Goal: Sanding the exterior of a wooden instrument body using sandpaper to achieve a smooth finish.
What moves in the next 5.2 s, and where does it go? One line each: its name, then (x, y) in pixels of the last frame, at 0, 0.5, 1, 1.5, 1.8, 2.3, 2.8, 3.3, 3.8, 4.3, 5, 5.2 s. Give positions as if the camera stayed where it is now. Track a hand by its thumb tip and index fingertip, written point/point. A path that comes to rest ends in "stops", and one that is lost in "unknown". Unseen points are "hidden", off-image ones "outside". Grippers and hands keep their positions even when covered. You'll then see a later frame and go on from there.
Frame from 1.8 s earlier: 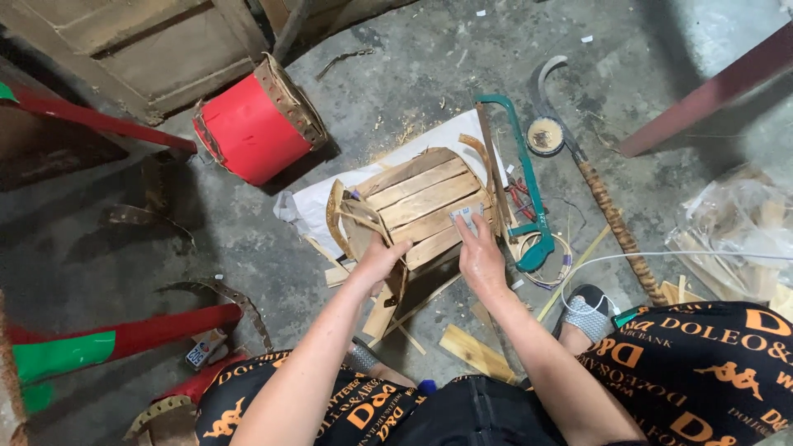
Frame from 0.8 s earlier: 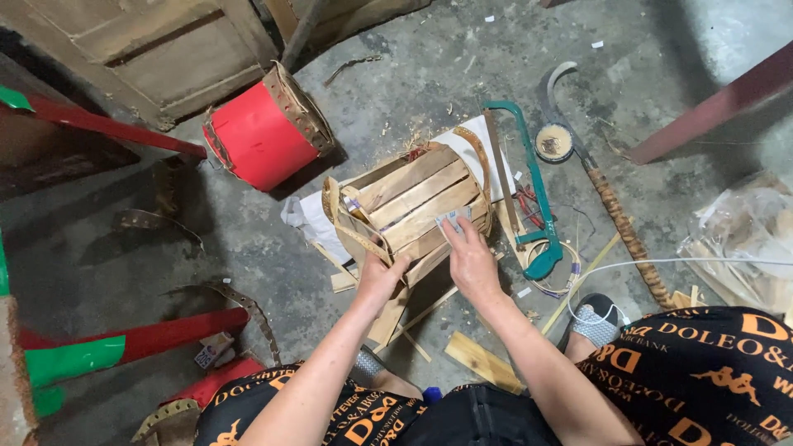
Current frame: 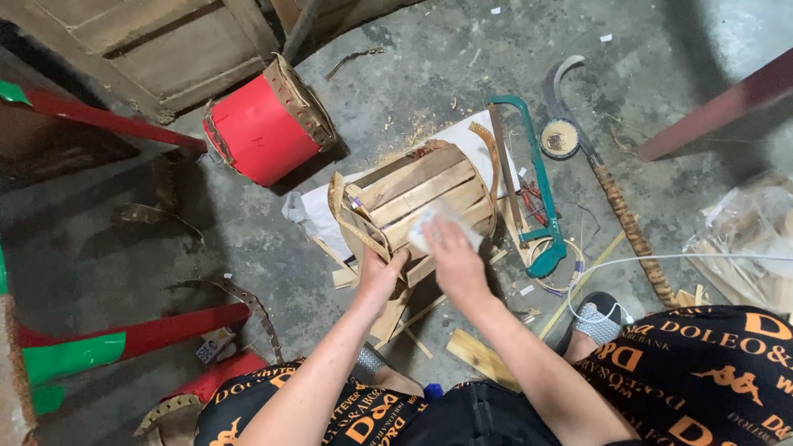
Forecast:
pale gray sandpaper sheet: (442, 229) (492, 192) (448, 222) (476, 211) (449, 224) (476, 209) (486, 190) (460, 205) (475, 187) (451, 223) (459, 217) (460, 216)
left hand: (403, 254)/(375, 236) (408, 255)/(379, 239) (412, 258)/(386, 238) (416, 261)/(388, 237) (413, 263)/(387, 240) (414, 262)/(385, 240) (417, 260)/(385, 236) (420, 265)/(394, 239) (419, 262)/(391, 236) (412, 253)/(383, 234) (405, 255)/(377, 238) (405, 255)/(378, 239)
right hand: (442, 249)/(428, 226) (493, 218)/(484, 191) (446, 239)/(429, 219) (474, 227)/(458, 201) (438, 236)/(425, 216) (464, 229)/(448, 205) (494, 212)/(479, 183) (457, 226)/(441, 203) (486, 213)/(470, 186) (449, 241)/(427, 221) (454, 230)/(433, 209) (456, 228)/(435, 205)

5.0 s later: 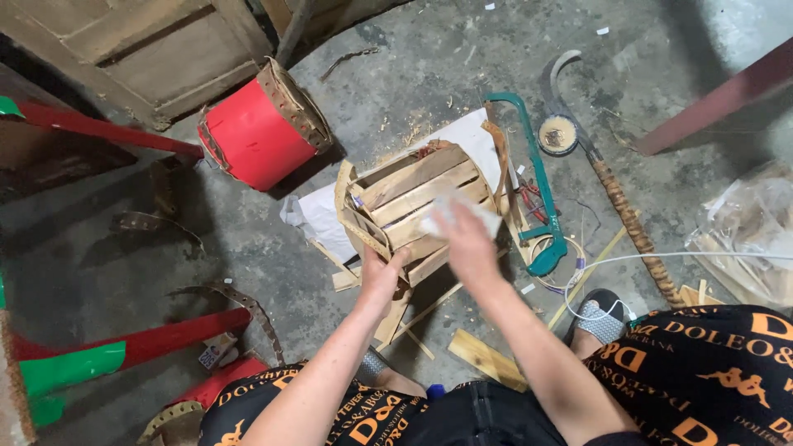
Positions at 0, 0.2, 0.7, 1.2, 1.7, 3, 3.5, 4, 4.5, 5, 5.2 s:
pale gray sandpaper sheet: (458, 217) (460, 216) (491, 179) (444, 217) (489, 181) (492, 186) (435, 221) (441, 222) (445, 226) (439, 232) (489, 206)
left hand: (404, 256)/(376, 239) (405, 257)/(377, 240) (412, 259)/(381, 240) (416, 257)/(386, 238) (418, 262)/(386, 240) (410, 249)/(382, 232) (409, 248)/(384, 233) (406, 244)/(381, 234) (401, 233)/(375, 227) stops
right hand: (454, 230)/(433, 210) (455, 228)/(434, 206) (498, 203)/(483, 177) (440, 234)/(421, 217) (477, 196)/(466, 174) (486, 202)/(475, 179) (427, 237)/(413, 216) (434, 240)/(417, 218) (438, 245)/(421, 223) (436, 251)/(415, 229) (475, 228)/(462, 202)

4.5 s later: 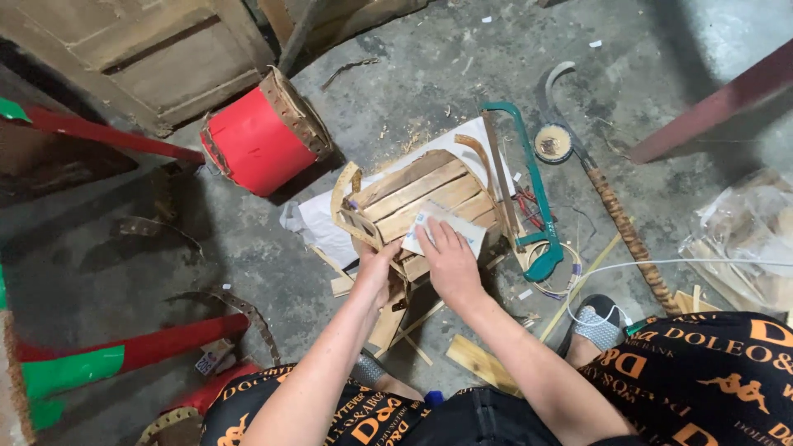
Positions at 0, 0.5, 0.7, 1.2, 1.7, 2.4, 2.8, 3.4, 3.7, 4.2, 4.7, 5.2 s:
unpainted wooden slatted drum body: (423, 217) (422, 213) (417, 213) (421, 216) (400, 201) (412, 210) (414, 209) (420, 211) (423, 211) (422, 210) (420, 208) (419, 201)
pale gray sandpaper sheet: (444, 232) (437, 237) (487, 212) (482, 203) (477, 189) (463, 198) (472, 164) (478, 186) (428, 205) (435, 201) (489, 177) (435, 216)
left hand: (401, 238)/(374, 233) (398, 236)/(373, 234) (399, 237)/(374, 235) (404, 245)/(379, 241) (399, 249)/(364, 230) (412, 266)/(379, 237) (411, 265)/(376, 232) (415, 265)/(380, 232) (416, 267)/(379, 233) (416, 263)/(381, 235) (414, 260)/(376, 232) (408, 256)/(375, 234)
right hand: (436, 251)/(420, 228) (435, 256)/(414, 235) (473, 234)/(461, 208) (486, 223)/(475, 200) (483, 211)/(473, 188) (466, 218)/(456, 190) (481, 188)/(467, 159) (467, 203)/(455, 172) (431, 220)/(408, 196) (437, 218)/(415, 190) (491, 199)/(483, 167) (434, 233)/(414, 206)

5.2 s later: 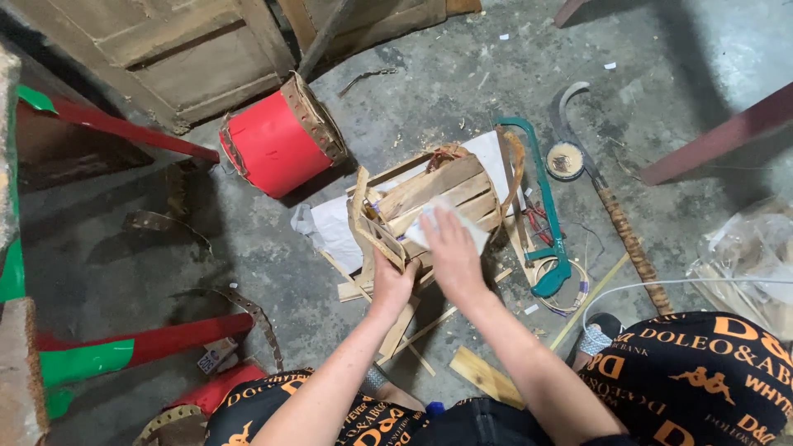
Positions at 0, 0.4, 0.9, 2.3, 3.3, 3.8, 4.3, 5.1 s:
unpainted wooden slatted drum body: (429, 212) (425, 213) (422, 212) (420, 212) (415, 202) (410, 204) stops
pale gray sandpaper sheet: (445, 228) (462, 222) (440, 235) (486, 203) (471, 200) (442, 221) (448, 218) (449, 217)
left hand: (416, 266)/(383, 243) (414, 266)/(385, 246) (409, 257)/(381, 237) (420, 251)/(395, 237) (417, 235)/(384, 233) (398, 239)/(377, 239) (391, 228)/(371, 237) (398, 227)/(368, 236)
right hand: (443, 244)/(424, 217) (454, 242)/(440, 211) (438, 249)/(418, 224) (486, 225)/(479, 196) (477, 226)/(463, 200) (447, 239)/(433, 215) (454, 237)/(437, 209) (452, 242)/(439, 211)

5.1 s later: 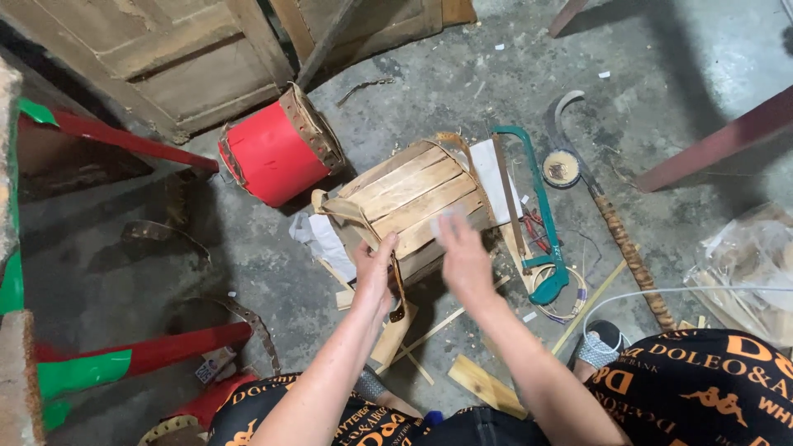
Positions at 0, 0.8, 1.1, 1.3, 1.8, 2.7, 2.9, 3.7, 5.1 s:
unpainted wooden slatted drum body: (406, 209) (404, 207) (406, 206) (404, 211) (416, 215) (432, 222) (430, 223) (436, 232) (437, 237)
pale gray sandpaper sheet: (447, 224) (473, 217) (433, 233) (482, 200) (468, 218) (437, 229) (481, 214) (490, 215) (492, 224)
left hand: (396, 235)/(366, 244) (383, 229)/(365, 241) (389, 231)/(368, 240) (395, 244)/(372, 242) (413, 259)/(383, 246) (432, 275)/(393, 257) (433, 278)/(392, 258) (405, 245)/(402, 252) (419, 243)/(404, 247)
right hand: (451, 250)/(438, 218) (473, 245)/(461, 213) (437, 253)/(423, 226) (477, 231)/(469, 200) (463, 238)/(452, 213) (452, 253)/(436, 224) (480, 239)/(468, 211) (486, 239)/(481, 212) (484, 246)/(483, 219)

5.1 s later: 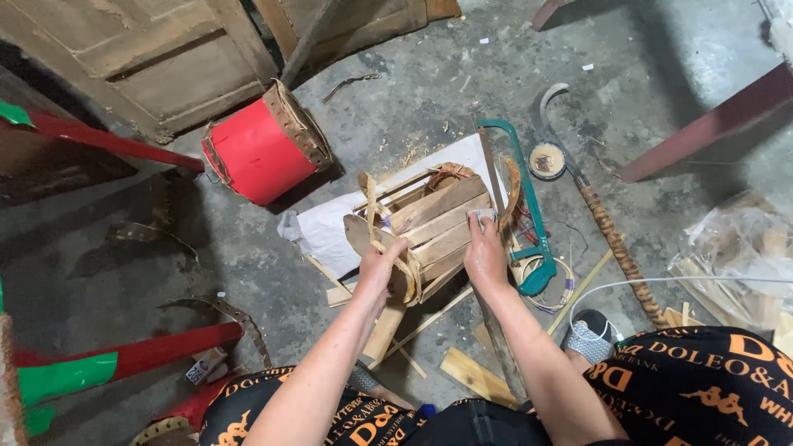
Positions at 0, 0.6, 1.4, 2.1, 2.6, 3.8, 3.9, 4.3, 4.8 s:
pale gray sandpaper sheet: (482, 218) (484, 219) (468, 218) (442, 224) (446, 216) (468, 209) (450, 216) (478, 191) (468, 209)
left hand: (409, 239)/(395, 244) (405, 238)/(394, 248) (405, 241)/(393, 248) (411, 244)/(400, 249) (412, 245)/(402, 253) (372, 229)/(369, 238) (372, 229)/(369, 237) (361, 217)/(365, 228) (355, 211)/(359, 224)
right hand: (475, 241)/(473, 214) (476, 242)/(475, 214) (463, 236)/(449, 210) (442, 246)/(428, 222) (446, 234)/(429, 212) (461, 239)/(440, 208) (453, 239)/(432, 213) (486, 215)/(473, 188) (464, 230)/(453, 208)

